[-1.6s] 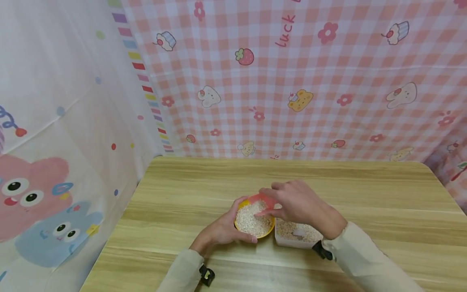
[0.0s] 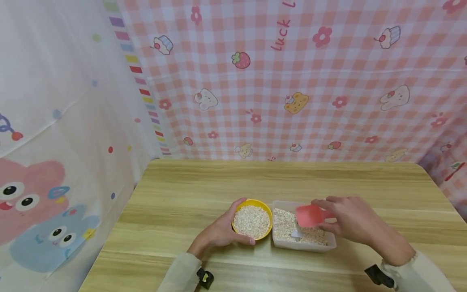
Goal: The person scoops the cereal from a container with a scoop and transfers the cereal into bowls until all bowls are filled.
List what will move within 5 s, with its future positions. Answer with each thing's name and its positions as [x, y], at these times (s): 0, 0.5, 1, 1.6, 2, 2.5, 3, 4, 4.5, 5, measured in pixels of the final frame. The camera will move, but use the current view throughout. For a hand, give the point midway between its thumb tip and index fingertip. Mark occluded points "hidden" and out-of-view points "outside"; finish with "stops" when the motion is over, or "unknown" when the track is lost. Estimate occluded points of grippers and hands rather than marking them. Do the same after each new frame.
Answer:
pink plastic scoop: [312, 215] [316, 218] [313, 219] [306, 218] [298, 218] [294, 224] [296, 226] [298, 221] stops
left hand: [248, 214] [249, 206] [268, 214] [276, 217] [275, 218] [275, 218] [275, 219] [276, 218] [276, 218] [269, 216]
right hand: [309, 213] [312, 215] [310, 216] [303, 214] [295, 214] [291, 219] [293, 221] [297, 216] stops

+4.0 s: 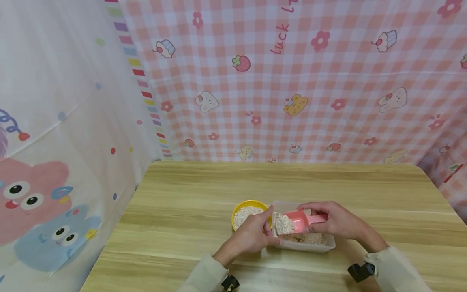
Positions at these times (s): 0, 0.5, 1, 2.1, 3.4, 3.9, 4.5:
left hand: [275, 219] [276, 219] [269, 216] [240, 210] [247, 214] stops

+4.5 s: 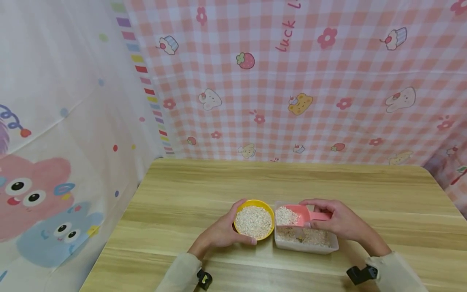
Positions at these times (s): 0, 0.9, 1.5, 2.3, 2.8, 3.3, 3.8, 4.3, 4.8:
pink plastic scoop: [300, 215] [289, 207] [280, 209] [277, 213] [278, 208] [292, 210] [309, 216] [316, 227] [309, 233]
left hand: [249, 215] [249, 215] [249, 215] [249, 215] [249, 214] [249, 214] [247, 212] [253, 204] [275, 219]
right hand: [299, 212] [287, 204] [280, 207] [275, 211] [278, 207] [288, 208] [307, 214] [310, 224] [305, 230]

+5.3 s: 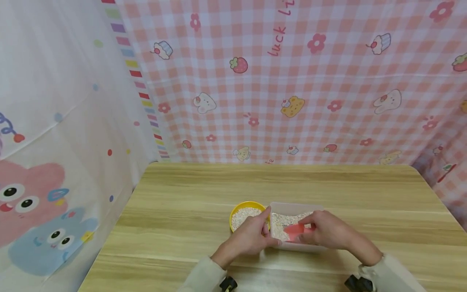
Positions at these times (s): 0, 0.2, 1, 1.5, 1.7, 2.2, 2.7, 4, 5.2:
pink plastic scoop: [296, 233] [291, 231] [287, 219] [287, 219] [288, 219] [289, 224] [292, 223] [296, 216] [296, 215]
left hand: [272, 219] [272, 219] [273, 220] [273, 220] [273, 220] [273, 220] [273, 220] [260, 213] [236, 209]
right hand: [292, 230] [288, 229] [285, 216] [284, 216] [284, 216] [286, 218] [291, 217] [295, 211] [295, 210]

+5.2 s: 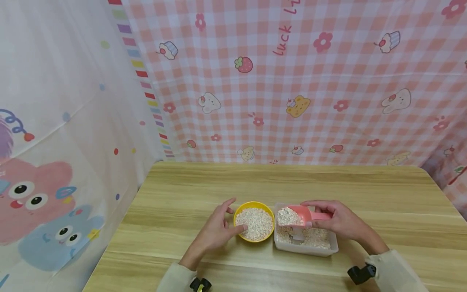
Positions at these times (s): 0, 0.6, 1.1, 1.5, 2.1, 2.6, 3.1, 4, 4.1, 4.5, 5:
pink plastic scoop: [301, 216] [301, 216] [301, 215] [301, 216] [292, 209] [285, 205] [280, 203] [271, 203] [270, 204] [267, 205] [272, 206]
left hand: [240, 209] [245, 214] [248, 216] stops
right hand: [300, 211] [300, 211] [300, 211] [300, 211] [290, 206] [283, 202] [277, 200] [269, 201] [268, 201] [263, 203] [268, 204]

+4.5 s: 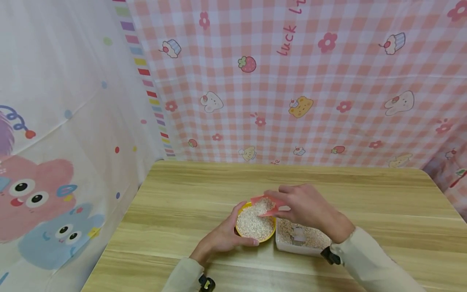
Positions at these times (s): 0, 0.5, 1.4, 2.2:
pink plastic scoop: [269, 206] [274, 207] [301, 216] [295, 224]
right hand: [265, 204] [270, 204] [299, 214] [294, 220]

